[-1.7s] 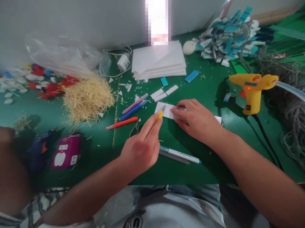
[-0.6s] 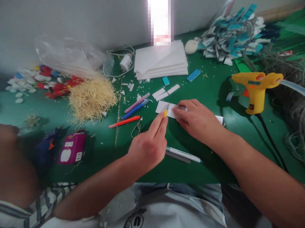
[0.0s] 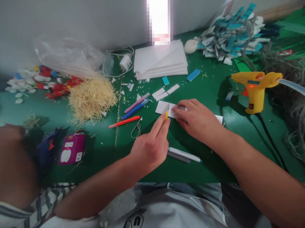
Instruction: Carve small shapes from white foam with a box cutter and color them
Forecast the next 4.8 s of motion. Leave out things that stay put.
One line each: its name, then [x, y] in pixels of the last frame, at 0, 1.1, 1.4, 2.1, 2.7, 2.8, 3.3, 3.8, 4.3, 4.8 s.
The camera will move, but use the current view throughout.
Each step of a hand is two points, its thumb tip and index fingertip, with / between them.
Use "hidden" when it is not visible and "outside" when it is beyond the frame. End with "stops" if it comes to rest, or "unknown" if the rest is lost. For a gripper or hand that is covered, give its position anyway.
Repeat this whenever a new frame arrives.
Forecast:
yellow box cutter: [166, 117] [168, 116] [168, 115] [166, 120] [164, 124] [164, 126] [160, 137] [134, 109] [145, 113] [146, 115]
left hand: [163, 133]/[169, 120] [166, 132]/[173, 119] [164, 133]/[174, 117] [163, 137]/[171, 123] [160, 143]/[168, 129] [159, 144]/[167, 131] [155, 155]/[164, 142] [131, 125]/[140, 111] [141, 126]/[147, 112] [166, 107]/[161, 99]
right hand: [178, 116]/[172, 112] [177, 114]/[172, 113] [177, 114]/[173, 113] [177, 114]/[173, 113] [177, 114]/[173, 113] [177, 114]/[173, 113] [177, 115]/[173, 113] [181, 115]/[173, 102] [182, 119]/[169, 109] [178, 122]/[167, 105]

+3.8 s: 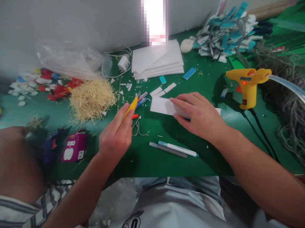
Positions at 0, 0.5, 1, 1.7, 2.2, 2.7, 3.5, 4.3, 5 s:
yellow box cutter: [132, 107] [142, 111] [144, 113] [146, 116] stops
long white foam strip: [184, 110] [183, 112] [183, 110] [182, 112] [182, 111] [184, 111] [186, 111] [195, 107] [199, 111]
left hand: [129, 123]/[137, 108] [139, 124]/[145, 110] [161, 105]/[157, 97] [162, 114]/[157, 106] [166, 121]/[158, 110] [166, 122]/[158, 110] [165, 123]/[159, 112] [163, 121]/[162, 111] [162, 119]/[163, 108]
right hand: [177, 112]/[169, 100] [177, 116]/[165, 106] [174, 118]/[163, 102] [170, 121]/[161, 105] [171, 120]/[162, 107] [170, 121]/[163, 107] [171, 122]/[163, 107] [176, 115]/[168, 101] [182, 117]/[175, 100]

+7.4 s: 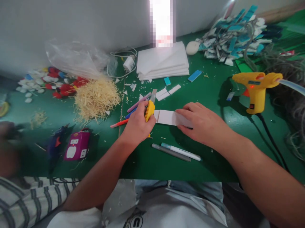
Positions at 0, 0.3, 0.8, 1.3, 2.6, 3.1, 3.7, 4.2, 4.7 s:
long white foam strip: [186, 119] [185, 118] [184, 117] [186, 118] [193, 117] [193, 119] stops
small white foam square: [156, 116] [161, 114] hidden hidden [176, 116] [175, 118] [173, 119] stops
left hand: [151, 116]/[150, 105] [153, 115]/[151, 103] [155, 116]/[153, 103] [152, 114]/[151, 101] [170, 114]/[172, 107] [174, 125]/[175, 117] [173, 125]/[175, 113] stops
right hand: [180, 124]/[176, 116] [180, 125]/[174, 115] [175, 125]/[170, 112] [172, 121]/[164, 108] [187, 124]/[182, 113] [186, 124]/[180, 112] [190, 123]/[185, 115] stops

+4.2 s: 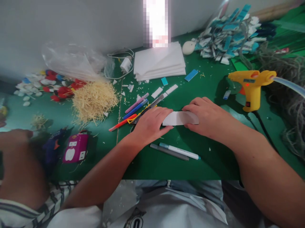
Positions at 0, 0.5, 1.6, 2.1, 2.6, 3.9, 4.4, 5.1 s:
yellow box cutter: [144, 112] [144, 112] [144, 112] [144, 110] [144, 109] [169, 125] stops
small white foam square: [170, 119] [169, 119] [170, 115] [172, 111] stops
left hand: [171, 124]/[173, 111] [172, 125]/[173, 112] [167, 120]/[175, 104] [162, 119]/[167, 104] [137, 119]/[141, 103] [167, 134]/[163, 123] [166, 136]/[171, 119] [165, 137]/[168, 123]
right hand: [187, 122]/[183, 114] [187, 122]/[183, 115] [185, 121]/[183, 113] [185, 121]/[183, 113] [182, 120]/[183, 113] [181, 121]/[183, 113] [180, 121]/[182, 113] [179, 118]/[180, 115]

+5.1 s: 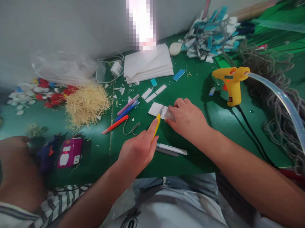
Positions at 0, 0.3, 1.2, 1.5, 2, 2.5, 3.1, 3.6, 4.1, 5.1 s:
yellow box cutter: [157, 124] [156, 125] [154, 129] [153, 132] [122, 139] [130, 115] [125, 119] stops
long white foam strip: [174, 115] [174, 115] [174, 115] [174, 115] [172, 112] [166, 111] [164, 109] [162, 110] [166, 114] [169, 110]
small white foam square: [155, 109] [155, 109] [155, 109] [155, 109] [153, 105] [142, 111] [140, 108] [138, 109] [141, 111] [136, 113]
left hand: [153, 136]/[157, 122] [152, 137]/[156, 121] [145, 148]/[151, 132] [144, 149]/[151, 133] [124, 144]/[124, 124] [131, 125]/[129, 110] [149, 99]/[150, 105] [148, 100]/[148, 106] [152, 98]/[150, 114] [146, 103]/[146, 112]
right hand: [168, 117]/[170, 114] [168, 117]/[170, 113] [169, 117]/[171, 114] [169, 117]/[170, 114] [170, 116]/[170, 106] [167, 115]/[159, 101] [166, 114]/[156, 99] [164, 115]/[155, 101] [161, 122]/[153, 100] [165, 120]/[152, 97]

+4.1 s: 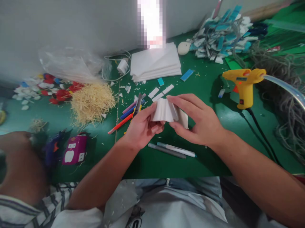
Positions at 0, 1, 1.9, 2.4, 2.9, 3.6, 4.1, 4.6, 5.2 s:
yellow box cutter: [135, 112] [135, 112] [135, 112] [135, 112] [135, 112] [135, 112] [135, 112] [133, 110] [122, 108]
long white foam strip: [178, 114] [183, 111] [209, 102] [204, 98] [195, 93] stops
small white foam square: [158, 110] [153, 113] [164, 112] [167, 111] [172, 118] [183, 110] [181, 114] [178, 116] [178, 116]
small white foam square: hidden [159, 112] [168, 114] [163, 114] [167, 119] [163, 117] [163, 116] [164, 116] [162, 115]
left hand: [163, 98]/[161, 114] [159, 102]/[156, 112] [171, 116]/[166, 105] [166, 121]/[164, 105] [167, 124]/[170, 109] [158, 122]/[164, 105] [152, 115]/[150, 105] [134, 116]/[135, 112] [130, 113]/[124, 100]
right hand: [172, 122]/[166, 100] [178, 121]/[166, 97] [172, 118]/[160, 97] [180, 113]/[185, 93] [185, 105]/[179, 95] [185, 114]/[174, 98] [174, 121]/[167, 107] [172, 120]/[159, 109] [169, 123]/[155, 108]

